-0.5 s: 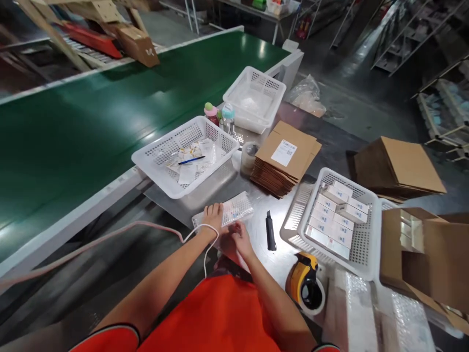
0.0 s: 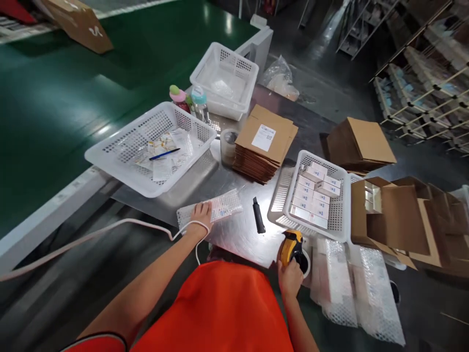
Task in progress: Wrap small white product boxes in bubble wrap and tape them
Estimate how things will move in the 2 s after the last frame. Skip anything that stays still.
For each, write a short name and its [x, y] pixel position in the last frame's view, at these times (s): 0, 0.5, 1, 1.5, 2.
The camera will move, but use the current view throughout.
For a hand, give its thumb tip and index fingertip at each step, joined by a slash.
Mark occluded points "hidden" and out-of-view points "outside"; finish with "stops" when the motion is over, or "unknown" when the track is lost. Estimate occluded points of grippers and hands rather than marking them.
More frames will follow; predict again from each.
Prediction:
yellow tape dispenser: [293, 252] [226, 210] [204, 198] [216, 239] [225, 245]
right hand: [282, 258]/[289, 260] [242, 213]/[241, 223] [217, 193]/[219, 203] [228, 242]/[229, 251] [232, 255]/[232, 263]

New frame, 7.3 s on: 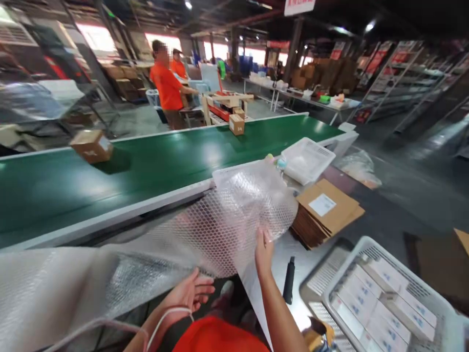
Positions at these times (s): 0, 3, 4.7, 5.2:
long bubble wrap sheet: [209, 235] [254, 236] [259, 243] [250, 243]
small white product box: hidden [389, 302] [257, 240] [257, 240]
small white product box: hidden hidden [405, 319] [404, 298]
left hand: [202, 268]/[210, 283] [230, 260]/[245, 243] [229, 258]/[241, 244] [230, 258]/[245, 241]
right hand: [259, 231]/[254, 229] [403, 333]/[427, 336] [401, 334]/[402, 317] [390, 302]/[389, 300]

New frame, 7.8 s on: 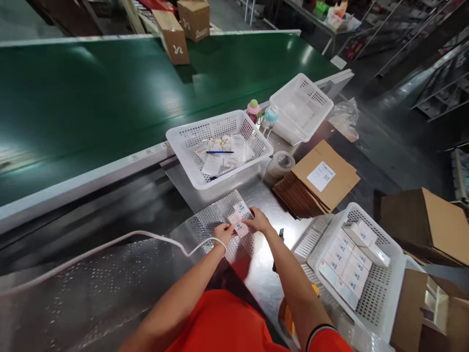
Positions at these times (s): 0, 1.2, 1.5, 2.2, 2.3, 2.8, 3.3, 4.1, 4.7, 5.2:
black utility knife: [278, 249] [278, 249] [278, 249] [278, 249] [278, 249] [278, 249] [278, 249] [278, 249] [279, 242] [241, 228]
long bubble wrap sheet: [205, 235] [161, 284] [152, 285] [163, 261] [160, 262] [141, 275] [137, 276] [163, 256] [179, 254] [167, 254]
small white product box: [242, 209] [231, 212] [225, 215] [245, 217] [242, 218] [235, 220] [217, 226] [255, 212] [256, 216] [256, 216]
small white product box: [239, 226] [229, 219] [223, 220] [241, 221] [237, 221] [230, 223] [213, 228] [252, 215] stops
right hand: [243, 220]/[246, 209] [234, 227]/[235, 219] [228, 228]/[230, 221] [241, 225]/[251, 215] [237, 228]/[248, 217] [230, 227]/[235, 223] [202, 245]/[199, 229] [245, 220]/[252, 204] [278, 252]/[282, 245] [246, 241]/[246, 232]

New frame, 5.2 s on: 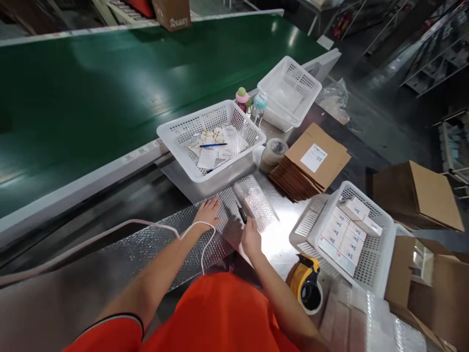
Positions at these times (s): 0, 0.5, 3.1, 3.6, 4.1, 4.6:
yellow tape dispenser: [306, 282] [306, 282] [306, 282] [306, 282] [315, 288] [300, 295]
black utility knife: [243, 215] [230, 213] [288, 240] stops
long bubble wrap sheet: [176, 244] [164, 248] [163, 252] hidden hidden hidden
small white product box: [257, 202] [257, 202] [254, 198] [258, 200] [253, 206] [252, 216]
small white product box: [254, 205] [254, 205] [251, 201] [257, 204] [252, 210] [251, 220]
left hand: [218, 218]/[220, 202] [217, 218]/[219, 201] [237, 196]/[233, 199] [248, 208]/[244, 208] [242, 220]/[246, 202] [241, 229]/[247, 213]
right hand: [249, 227]/[248, 218] [239, 230]/[238, 220] [257, 216]/[257, 202] unknown

